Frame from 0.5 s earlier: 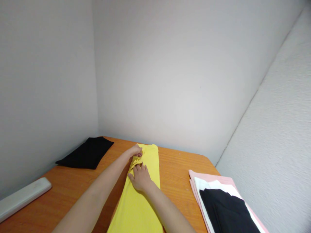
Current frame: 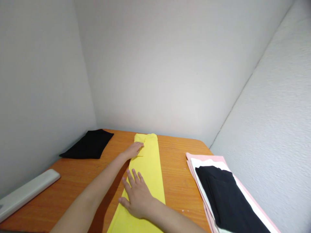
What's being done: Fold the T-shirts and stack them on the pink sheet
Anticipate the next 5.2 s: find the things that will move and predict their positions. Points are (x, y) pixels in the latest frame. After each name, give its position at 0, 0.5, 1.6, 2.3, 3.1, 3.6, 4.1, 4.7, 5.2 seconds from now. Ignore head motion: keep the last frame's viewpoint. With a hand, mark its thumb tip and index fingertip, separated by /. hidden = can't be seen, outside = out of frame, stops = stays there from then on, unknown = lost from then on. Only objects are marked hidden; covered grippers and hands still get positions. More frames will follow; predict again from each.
yellow T-shirt: (147, 176) (141, 186) (145, 197) (145, 197) (145, 197) (145, 211) (146, 217) (144, 189) (143, 186)
left hand: (141, 150)/(144, 147) (136, 145)/(140, 145) (144, 146)/(143, 138) (139, 161)/(142, 156) outside/(124, 230) outside (122, 188)/(124, 188) (141, 185)/(141, 171) (143, 187)/(139, 172)
right hand: (119, 201)/(123, 179) (135, 160)/(133, 153) (128, 173)/(131, 163) outside/(149, 220) outside/(156, 232) outside (172, 211)/(173, 219) (151, 189)/(154, 175) (144, 193)/(150, 177)

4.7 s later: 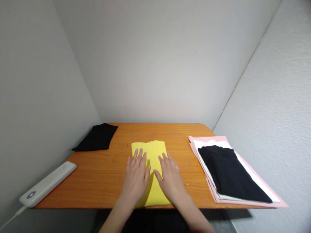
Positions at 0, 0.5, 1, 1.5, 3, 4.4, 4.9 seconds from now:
yellow T-shirt: (151, 170) (150, 168) (150, 168) (151, 180) (247, 168) (233, 172) (233, 172)
left hand: (148, 167)/(147, 156) (150, 168)/(145, 157) (150, 171)/(144, 159) (137, 166)/(132, 160) (226, 135)/(215, 128) (207, 152)/(204, 147) (111, 141)/(106, 136)
right hand: (157, 170)/(159, 158) (152, 174)/(155, 160) (151, 176)/(155, 162) (163, 193)/(165, 176) (272, 176)/(276, 172) unknown

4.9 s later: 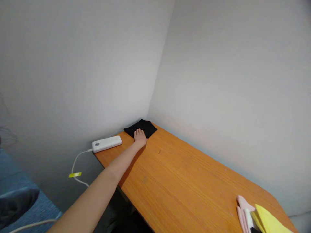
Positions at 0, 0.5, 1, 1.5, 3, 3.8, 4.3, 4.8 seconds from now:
black T-shirt with white logo: (141, 128) (157, 152) (169, 195) (161, 210) hidden (168, 194) (169, 188) (169, 188)
left hand: (150, 139)/(148, 132) (153, 160)/(153, 156) (163, 199)/(166, 198) (171, 209)/(164, 213) (159, 110)/(156, 103) (162, 150)/(159, 143) (163, 147)/(162, 141) (174, 170)/(174, 161)

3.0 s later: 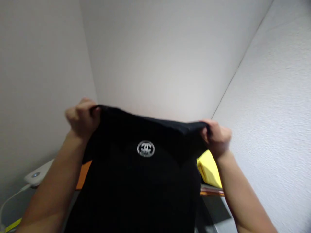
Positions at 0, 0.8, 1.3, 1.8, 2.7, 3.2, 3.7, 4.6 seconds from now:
black T-shirt with white logo: (142, 178) (140, 164) (139, 160) (139, 160) (137, 164) (139, 165) (147, 167) (129, 168)
left hand: (102, 103)/(97, 97) (127, 140)/(123, 135) (127, 137)/(124, 133) (141, 148)/(140, 142) (184, 198)/(179, 173) (175, 184)/(176, 177) unknown
right hand: (200, 126)/(198, 122) (158, 140)/(163, 136) (159, 138)/(164, 134) (143, 149)/(147, 141) (163, 129)/(166, 128) (162, 132)/(165, 133) (169, 131)/(171, 132) (130, 125)/(132, 126)

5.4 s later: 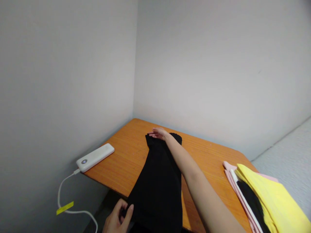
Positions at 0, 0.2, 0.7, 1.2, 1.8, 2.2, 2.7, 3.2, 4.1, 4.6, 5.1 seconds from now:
black T-shirt with white logo: (159, 181) (160, 183) (178, 187) (183, 182) (174, 173) (176, 171) (180, 177) (184, 178) (184, 178) (184, 178) (194, 217)
right hand: (154, 130)/(152, 131) (161, 135)/(160, 133) (175, 148)/(180, 142) (169, 149)/(175, 141) (170, 148)/(175, 140) (170, 149)/(175, 140) (172, 164)/(173, 154) (171, 180)/(173, 162) outside/(201, 217) outside/(201, 230) outside

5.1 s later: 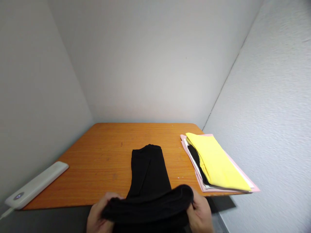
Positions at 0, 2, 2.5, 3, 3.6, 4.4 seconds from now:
black T-shirt with white logo: (149, 191) (147, 171) (152, 169) (211, 154) (212, 160) (224, 164)
right hand: (183, 198)/(179, 202) (163, 179)/(170, 173) (169, 191)/(175, 185) (243, 162)/(249, 162) (225, 160)/(229, 162) (256, 178)/(262, 181)

